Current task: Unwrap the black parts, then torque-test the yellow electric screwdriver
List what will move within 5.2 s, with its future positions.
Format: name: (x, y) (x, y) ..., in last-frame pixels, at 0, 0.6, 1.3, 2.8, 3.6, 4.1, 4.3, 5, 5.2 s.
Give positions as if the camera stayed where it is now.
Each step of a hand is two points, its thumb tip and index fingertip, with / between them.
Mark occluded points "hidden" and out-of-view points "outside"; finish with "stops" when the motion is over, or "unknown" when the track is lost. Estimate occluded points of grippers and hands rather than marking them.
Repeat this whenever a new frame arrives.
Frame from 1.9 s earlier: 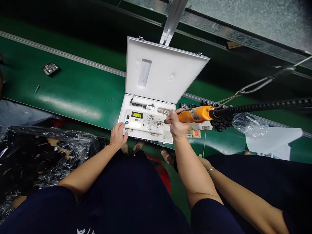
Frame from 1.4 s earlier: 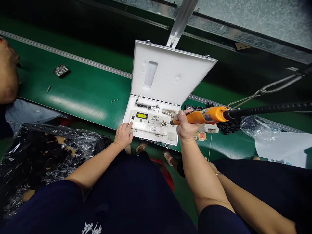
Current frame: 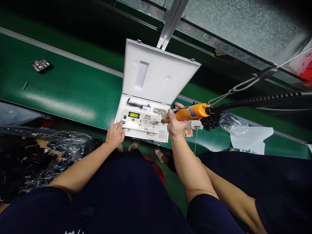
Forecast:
yellow electric screwdriver: (186, 114) (185, 112) (182, 109) (184, 114) (180, 115) stops
left hand: (123, 131)/(123, 121) (123, 131)/(122, 120) (123, 130)/(121, 119) (122, 130)/(120, 120) (122, 130)/(121, 120) (121, 130)/(121, 120) (122, 130)/(121, 120) (159, 127)/(162, 118) (164, 126)/(163, 124)
right hand: (169, 110)/(177, 104) (167, 109)/(171, 111) (189, 115)/(175, 100) (166, 111)/(170, 113) (163, 112)/(167, 114) stops

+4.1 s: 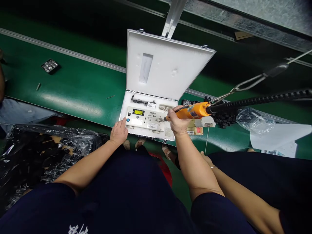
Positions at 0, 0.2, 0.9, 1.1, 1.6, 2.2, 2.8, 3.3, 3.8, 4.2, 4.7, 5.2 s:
yellow electric screwdriver: (188, 112) (188, 113) (188, 112) (190, 113) (188, 115) (189, 112) (188, 109) (187, 112) (192, 113) (194, 112) stops
left hand: (126, 128)/(125, 118) (126, 128)/(125, 118) (164, 125)/(168, 116) (170, 124)/(169, 122) (167, 121)/(168, 118) (144, 125)/(142, 120) (130, 129)/(128, 120) stops
right hand: (169, 109)/(174, 112) (169, 109)/(174, 111) (170, 111)/(174, 109) (170, 111)/(175, 110) (172, 109)/(177, 111) (195, 119)/(184, 102) (176, 116)/(178, 101) (170, 108)/(175, 110) (173, 107)/(179, 110) (175, 106)/(180, 109) (175, 106)/(183, 102) (181, 111)/(183, 99)

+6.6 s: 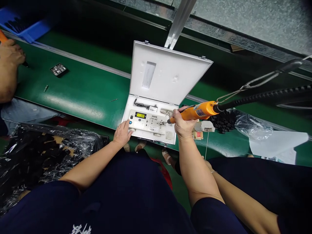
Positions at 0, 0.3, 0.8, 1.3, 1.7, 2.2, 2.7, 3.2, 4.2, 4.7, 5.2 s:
left hand: (132, 130)/(129, 119) (132, 130)/(129, 120) (132, 130)/(129, 120) (132, 130)/(129, 120) (132, 130)/(129, 120) (135, 131)/(134, 121) (168, 127)/(171, 120) (169, 125)/(172, 122) (169, 125)/(170, 121) (167, 124)/(168, 121) (167, 126)/(164, 117)
right hand: (174, 110)/(180, 112) (173, 111)/(179, 112) (171, 112)/(177, 113) (171, 112)/(175, 114) (171, 112)/(176, 114) (171, 112)/(177, 113) (172, 113)/(176, 109) (171, 114)/(175, 110) (171, 114)/(176, 110) (173, 113)/(180, 111) (184, 117)/(180, 107)

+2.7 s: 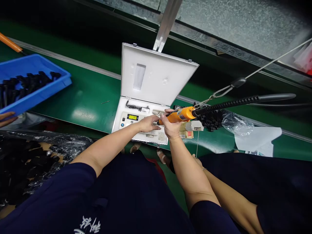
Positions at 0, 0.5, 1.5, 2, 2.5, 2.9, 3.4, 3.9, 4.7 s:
left hand: (160, 129)/(162, 122) (160, 127)/(163, 123) (160, 126)/(161, 123) (159, 126)/(159, 122) (159, 128)/(155, 119) (118, 130)/(118, 126) (121, 134)/(120, 127) (121, 134)/(121, 126) (122, 133)/(123, 124)
right hand: (162, 115)/(166, 111) (161, 116)/(165, 112) (161, 116)/(166, 112) (163, 115)/(169, 113) (173, 119)/(169, 109) (181, 121)/(170, 107) (162, 114)/(167, 116) stops

